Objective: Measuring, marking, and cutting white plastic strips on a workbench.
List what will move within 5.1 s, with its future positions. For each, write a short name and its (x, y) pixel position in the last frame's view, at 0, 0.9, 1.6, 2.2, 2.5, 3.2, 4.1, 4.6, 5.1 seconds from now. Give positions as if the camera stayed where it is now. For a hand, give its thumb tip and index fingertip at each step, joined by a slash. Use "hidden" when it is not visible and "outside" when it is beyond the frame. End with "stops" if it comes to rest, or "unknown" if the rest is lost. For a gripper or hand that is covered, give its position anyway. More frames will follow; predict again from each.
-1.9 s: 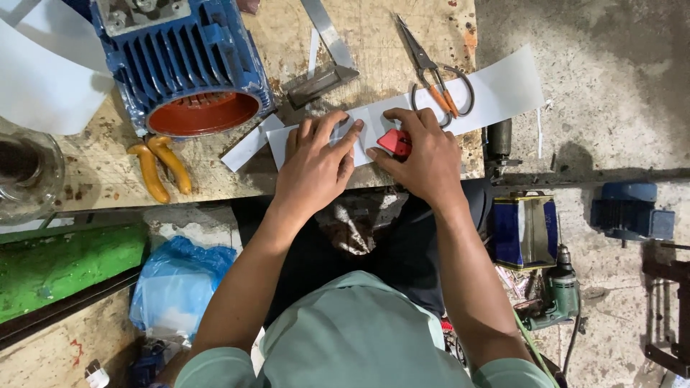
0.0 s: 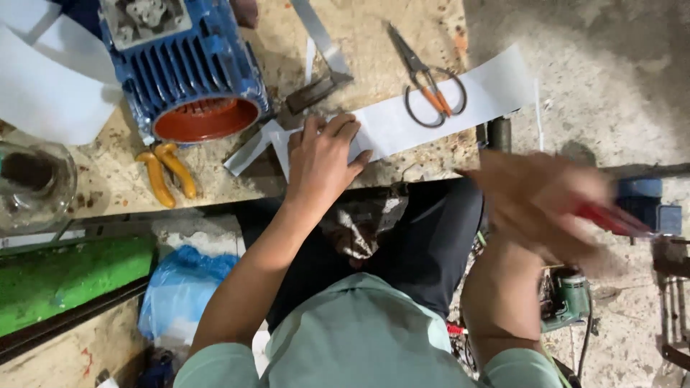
red utility knife: (606, 217) (396, 147) (395, 168) (408, 204) (430, 188) (409, 121) (433, 104) (435, 100) (439, 96)
left hand: (367, 150)/(353, 125) (366, 151)/(360, 124) (354, 163)/(360, 125) (374, 148)/(362, 124) (371, 146)/(363, 135) (360, 145)/(361, 138) (395, 173)/(392, 142) (419, 184)/(397, 115) (415, 200)/(398, 140)
right hand: (464, 174)/(493, 199) (395, 151)/(392, 127) (390, 176)/(387, 154) (402, 212)/(403, 190) (412, 196)/(422, 171) (377, 145)/(391, 119) (398, 126)/(423, 108) (399, 134)/(424, 103) (399, 120)/(428, 98)

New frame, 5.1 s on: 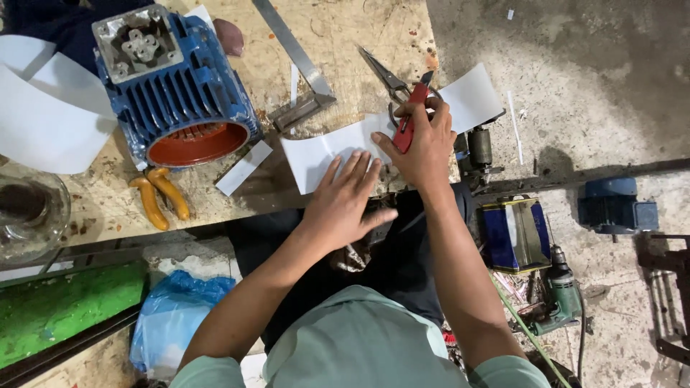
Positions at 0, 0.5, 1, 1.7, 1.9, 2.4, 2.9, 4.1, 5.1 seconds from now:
red utility knife: (412, 112) (416, 111) (414, 112) (389, 105) (399, 109) (380, 129) (380, 130) (400, 124) (376, 159)
long white plastic strip: (386, 136) (379, 137) (378, 136) (370, 138) (367, 136) (368, 137) (368, 138) (374, 136) (375, 130)
left hand: (398, 209)/(378, 154) (391, 210)/(359, 147) (388, 182)/(354, 133) (339, 164)/(349, 141) (339, 164)/(349, 139) (335, 163)/(348, 143) (334, 165)/(347, 141) (344, 151)/(343, 144) (354, 164)/(346, 136)
right hand: (378, 136)/(403, 115) (380, 136)/(405, 114) (379, 137)/(404, 116) (358, 138)/(379, 117) (358, 141)/(375, 124) (353, 160)/(362, 131) (354, 157)/(364, 132) (387, 146)/(385, 125) (371, 162)/(371, 137)

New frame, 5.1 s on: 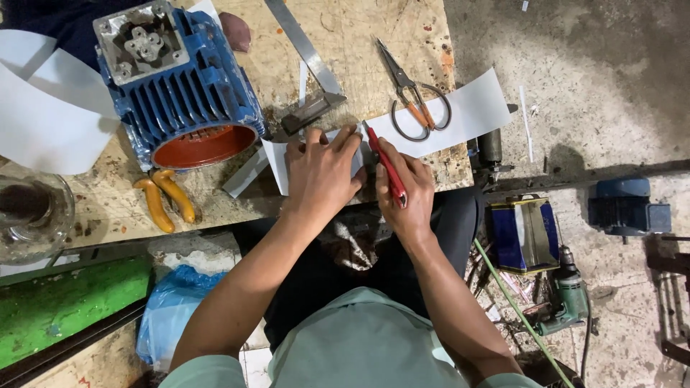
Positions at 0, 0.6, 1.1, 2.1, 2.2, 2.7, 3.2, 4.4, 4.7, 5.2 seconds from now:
red utility knife: (385, 164) (383, 169) (399, 211) (397, 178) (390, 171) (396, 196) (432, 198) (395, 105) (396, 112) (388, 118)
long white plastic strip: (385, 134) (385, 134) (386, 139) (388, 136) (387, 134) (387, 135) (384, 143) (369, 151) stops
left hand: (362, 169)/(354, 140) (352, 174)/(355, 144) (363, 167)/(354, 144) (363, 167)/(358, 155) (361, 167)/(358, 155) (358, 167)/(356, 153) (358, 168)/(358, 149) (376, 217)/(354, 167) (378, 181)/(352, 134) (368, 195)/(364, 180)
right hand: (380, 167)/(381, 141) (374, 174)/(378, 142) (395, 214)/(394, 184) (390, 181)/(394, 155) (385, 176)/(388, 150) (389, 201)/(390, 173) (435, 202)/(424, 176) (381, 131)/(392, 115) (380, 143)/(390, 112) (368, 140)/(393, 114)

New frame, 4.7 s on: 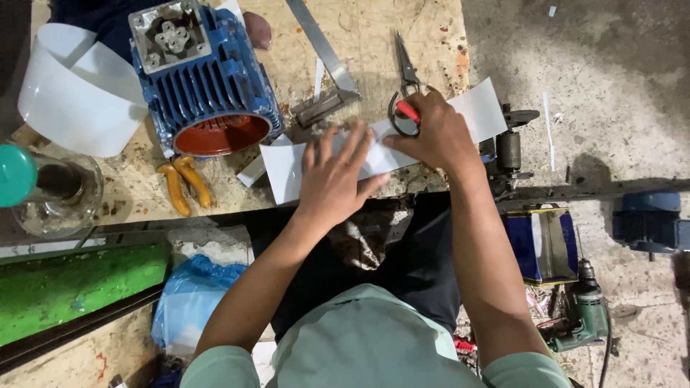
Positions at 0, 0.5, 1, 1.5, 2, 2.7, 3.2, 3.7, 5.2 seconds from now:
red utility knife: (409, 111) (400, 117) (400, 118) (396, 158) (392, 163) (393, 164) stops
left hand: (387, 177)/(363, 130) (377, 191)/(374, 177) (358, 169)/(360, 145) (352, 173)/(369, 144) (351, 173)/(366, 147) (351, 171)/(366, 146) (353, 171)/(365, 147) (370, 162)/(363, 148) (366, 173)/(367, 140)
right hand: (392, 141)/(403, 111) (379, 137)/(405, 113) (377, 140)/(405, 112) (379, 172)/(380, 143) (380, 174)/(376, 145) (387, 177)/(378, 148) (388, 177)/(378, 148) (388, 176)/(378, 148) (384, 171)/(382, 155)

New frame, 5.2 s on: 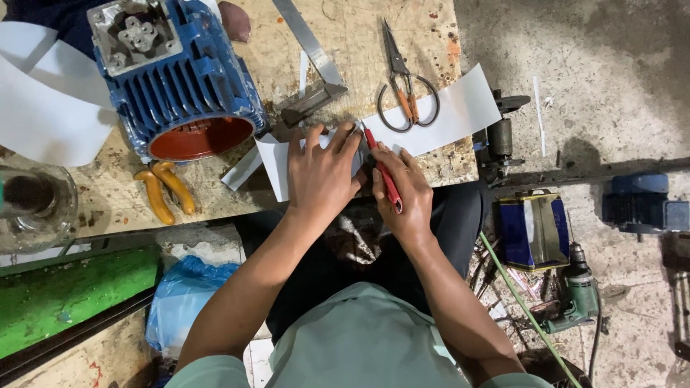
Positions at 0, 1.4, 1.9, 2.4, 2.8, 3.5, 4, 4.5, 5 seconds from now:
red utility knife: (383, 167) (429, 224) (391, 129) (385, 126) (400, 131) (402, 132) (380, 152) (382, 162) (382, 163)
long white plastic strip: (377, 135) (376, 144) (357, 151) (361, 143) (362, 146) (357, 151) stops
left hand: (357, 171)/(357, 137) (367, 164)/(362, 137) (327, 172)/(332, 143) (377, 193)/(373, 164) (403, 205)/(362, 142) (365, 187)/(346, 142) (342, 163)/(355, 138) (332, 166)/(358, 140) (336, 168)/(360, 143)
right hand: (375, 170)/(372, 154) (420, 222)/(411, 205) (384, 133)/(391, 120) (369, 144)/(389, 126) (386, 150)/(397, 135) (386, 149)/(399, 132) (373, 167)/(366, 139) (376, 175)/(364, 150) (369, 178)/(364, 153)

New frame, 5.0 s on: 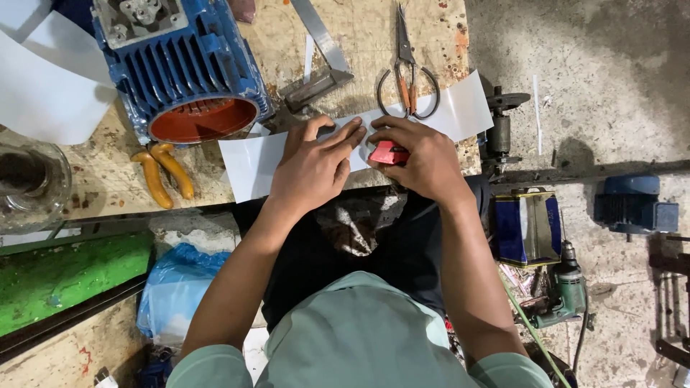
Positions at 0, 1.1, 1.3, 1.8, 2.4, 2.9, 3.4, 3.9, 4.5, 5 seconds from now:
red utility knife: (388, 153) (388, 154) (388, 153) (388, 154) (434, 142) (435, 150) (392, 158) (389, 159) (397, 183) (405, 208)
long white plastic strip: (359, 141) (360, 140) (361, 140) (361, 140) (369, 138) (372, 137) (371, 136) (371, 136) (374, 134) (376, 134)
left hand: (341, 157)/(366, 132) (346, 156)/(349, 161) (347, 155)/(349, 162) (349, 155)/(363, 142) (363, 153)/(359, 137) (370, 157)/(362, 138) (368, 160)/(364, 132) (366, 162)/(364, 133) (364, 170)/(367, 132) (375, 156)/(367, 129)
right hand: (374, 169)/(370, 142) (375, 168)/(370, 142) (376, 169)/(371, 142) (374, 168)/(370, 143) (421, 137)/(411, 122) (451, 153)/(439, 135) (388, 165)/(390, 139) (383, 167)/(386, 142) (392, 191)/(393, 167) (401, 215)/(403, 192)

